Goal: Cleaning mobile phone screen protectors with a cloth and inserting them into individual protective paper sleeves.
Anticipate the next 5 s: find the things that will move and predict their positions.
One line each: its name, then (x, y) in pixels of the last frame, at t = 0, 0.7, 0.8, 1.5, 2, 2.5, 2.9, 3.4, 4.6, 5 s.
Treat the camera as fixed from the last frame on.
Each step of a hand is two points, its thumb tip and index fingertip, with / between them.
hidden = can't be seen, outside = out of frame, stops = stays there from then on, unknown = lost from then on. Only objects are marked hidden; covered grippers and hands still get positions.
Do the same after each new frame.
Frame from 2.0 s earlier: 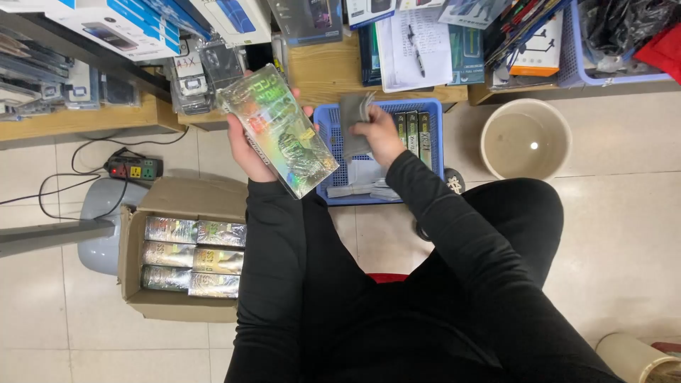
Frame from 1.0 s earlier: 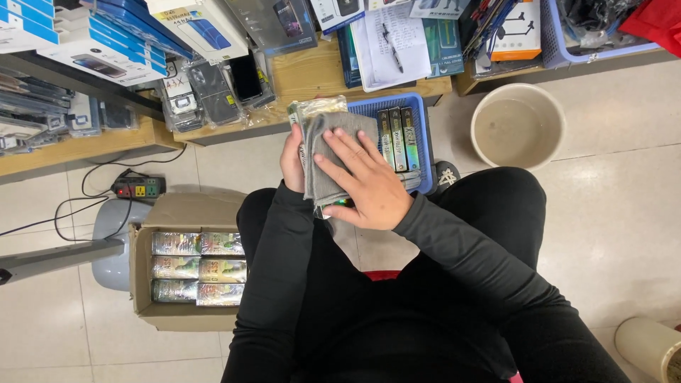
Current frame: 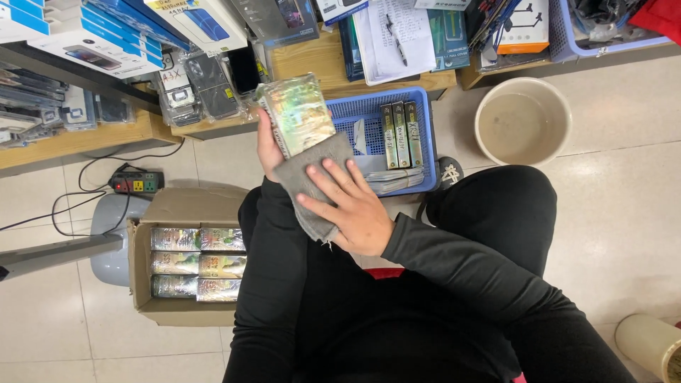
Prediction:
holographic screen protector box: (305, 138) (352, 153) (328, 142) (372, 176) (320, 139) (381, 178) (306, 135) (345, 170) (347, 155) (301, 138)
gray cleaning cloth: (317, 183) (408, 112) (367, 137) (389, 102) (336, 174) (398, 110) (356, 187) (376, 139) (401, 133) (337, 205)
left hand: (260, 117)/(294, 95) (319, 120)/(347, 106) (297, 106)/(325, 87) (358, 141)/(364, 112) (279, 113)/(325, 103) (387, 159)/(379, 119) (285, 116)/(290, 95) (328, 135)/(321, 100) (328, 126)/(317, 97) (278, 119)/(272, 97)
right hand: (317, 229)/(297, 196) (419, 93)/(415, 76) (373, 181)/(353, 134) (401, 114)/(374, 86) (314, 217)/(301, 176) (404, 112)/(392, 77) (368, 216)/(342, 176) (378, 163)/(366, 117) (412, 133)/(389, 98) (348, 228)/(322, 192)

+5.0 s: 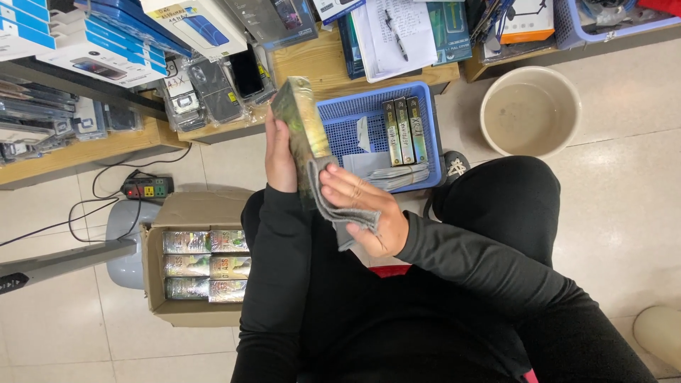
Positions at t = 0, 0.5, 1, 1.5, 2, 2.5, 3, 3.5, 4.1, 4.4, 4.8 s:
holographic screen protector box: (302, 138) (360, 172) (305, 136) (362, 170) (351, 170) (336, 170) (342, 171) (339, 174) (311, 158) (323, 155) (364, 207)
gray cleaning cloth: (337, 204) (388, 126) (360, 174) (392, 129) (405, 130) (335, 166) (390, 128) (340, 162) (343, 155) (325, 184) (350, 142)
left hand: (278, 121)/(272, 99) (346, 135)/(336, 101) (274, 114)/(257, 96) (349, 135)/(335, 100) (337, 137)/(352, 122) (301, 128)/(332, 106) (310, 125)/(323, 117) (303, 133)/(338, 120) (271, 120)/(295, 104) (272, 128)/(309, 109) (336, 139)/(355, 122)
right hand: (348, 227)/(323, 192) (397, 145)/(379, 110) (375, 189)/(346, 160) (402, 148)/(382, 109) (432, 123)/(404, 95) (328, 203)/(319, 155) (404, 121)/(379, 96) (321, 213)/(314, 160) (355, 196)/(331, 158) (312, 227)/(298, 187) (343, 172)/(337, 127)

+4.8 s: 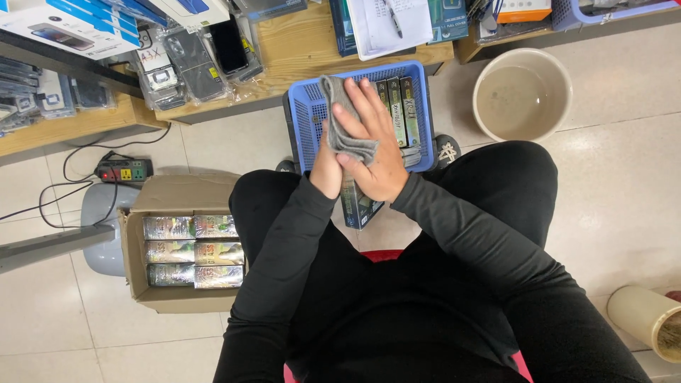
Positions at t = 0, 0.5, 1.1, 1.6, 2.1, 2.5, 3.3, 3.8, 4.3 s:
holographic screen protector box: (358, 191) (319, 146) (314, 145) (333, 147) (309, 146) (348, 162) (331, 151) (301, 129) (266, 109)
gray cleaning cloth: (345, 122) (391, 95) (340, 152) (384, 113) (340, 154) (382, 101) (362, 115) (349, 141) (359, 159)
left hand: (329, 119)/(349, 101) (267, 97)/(293, 78) (289, 108)/(288, 90) (314, 103)/(311, 84) (277, 106)/(281, 89) (346, 128)/(325, 97) (326, 117)/(311, 85) (279, 92)/(281, 85) (229, 98)/(243, 82)
right hand: (337, 155)/(331, 106) (414, 75)/(415, 75) (350, 190)/(330, 141) (403, 125)/(385, 96) (346, 188)/(327, 143) (393, 122)/(372, 81) (369, 139)/(353, 97) (365, 161)/(334, 121) (379, 167)/(339, 129)

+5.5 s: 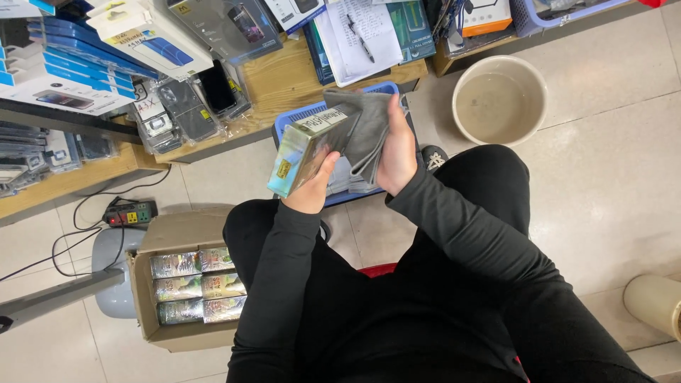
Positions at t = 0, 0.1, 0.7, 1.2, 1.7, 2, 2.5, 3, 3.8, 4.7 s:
holographic screen protector box: (312, 149) (314, 149) (320, 147) (323, 160) (327, 172) (329, 158) (277, 131) (207, 143) (231, 130) (350, 133)
gray cleaning cloth: (365, 128) (363, 133) (361, 145) (330, 161) (337, 148) (344, 135) (370, 116) (320, 168) (299, 166) (287, 163)
left hand: (338, 155)/(319, 142) (337, 155)/(318, 145) (343, 157)/(323, 148) (332, 160)/(330, 146) (333, 161)/(337, 159) (334, 158)/(328, 138) (294, 146)/(269, 125) (217, 146)/(195, 150) (246, 135)/(224, 136) (362, 156)/(327, 107)
right hand: (395, 92)/(355, 87) (394, 98)/(354, 95) (385, 103)/(351, 108) (337, 213)/(305, 172) (335, 183)/(311, 144) (336, 164)/(320, 123) (387, 97)/(386, 99) (321, 155)/(323, 150) (308, 161)/(314, 149) (350, 134)/(346, 94)

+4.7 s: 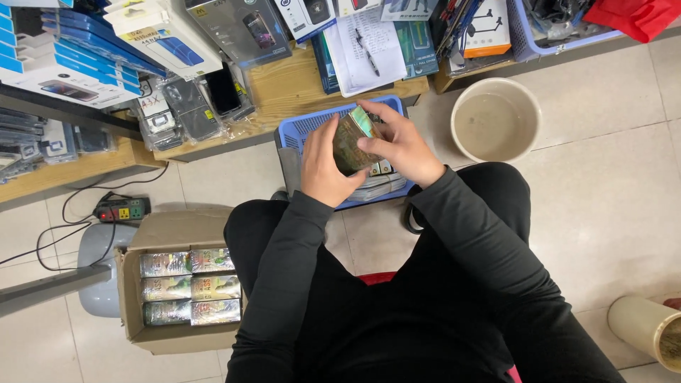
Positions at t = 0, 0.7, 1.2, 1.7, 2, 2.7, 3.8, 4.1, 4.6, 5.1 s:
holographic screen protector box: (356, 140) (357, 148) (344, 147) (319, 133) (313, 147) (337, 103) (322, 80) (333, 82) (294, 88) (227, 96)
stack of white-sleeved screen protectors: hidden hidden hidden (318, 130) hidden hidden (392, 98) (397, 101) (390, 108) (411, 64)
left hand: (365, 164)/(335, 114) (352, 171)/(338, 123) (355, 178)/(336, 129) (347, 153)/(281, 118) (353, 153)/(277, 134) (319, 138)/(304, 119) (307, 83)/(281, 71) (319, 92)/(294, 66) (276, 94)/(244, 73) (184, 112)/(192, 100)
right hand: (357, 142)/(355, 103) (392, 131)/(370, 104) (369, 124)/(352, 122) (341, 156)/(346, 145) (336, 164)/(337, 158) (389, 103)/(404, 94) (390, 80)/(373, 74) (397, 82)/(379, 76) (386, 95)/(377, 75) (443, 65)/(438, 46)

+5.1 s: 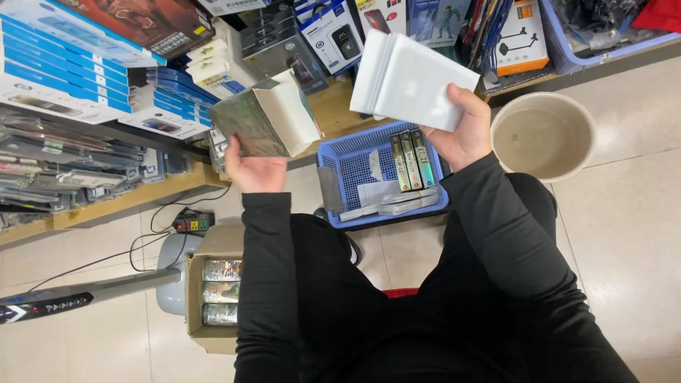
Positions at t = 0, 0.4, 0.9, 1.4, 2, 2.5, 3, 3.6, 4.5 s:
holographic screen protector box: (266, 119) (340, 153) (359, 176) (360, 173) (355, 160) (353, 168) (341, 160) hidden hidden
stack of white-sleeved screen protectors: (415, 82) (429, 84) (413, 93) (413, 99) (395, 89) (394, 104) (379, 171) (326, 147) (332, 141)
left hand: (231, 131)/(239, 122) (344, 183)/(343, 183) (366, 192)/(364, 201) (364, 195)/(358, 193) (374, 183)/(346, 163) (380, 171)/(361, 165) (372, 172)/(404, 163) (326, 151)/(318, 129) (311, 147)/(308, 131)
right hand: (442, 80)/(440, 65) (459, 89)/(460, 73) (442, 90)/(443, 77) (439, 94)/(440, 84) (430, 88)/(431, 76) (426, 96)/(425, 84) (374, 153)/(372, 118) (346, 161)/(348, 162) (355, 150)/(352, 149)

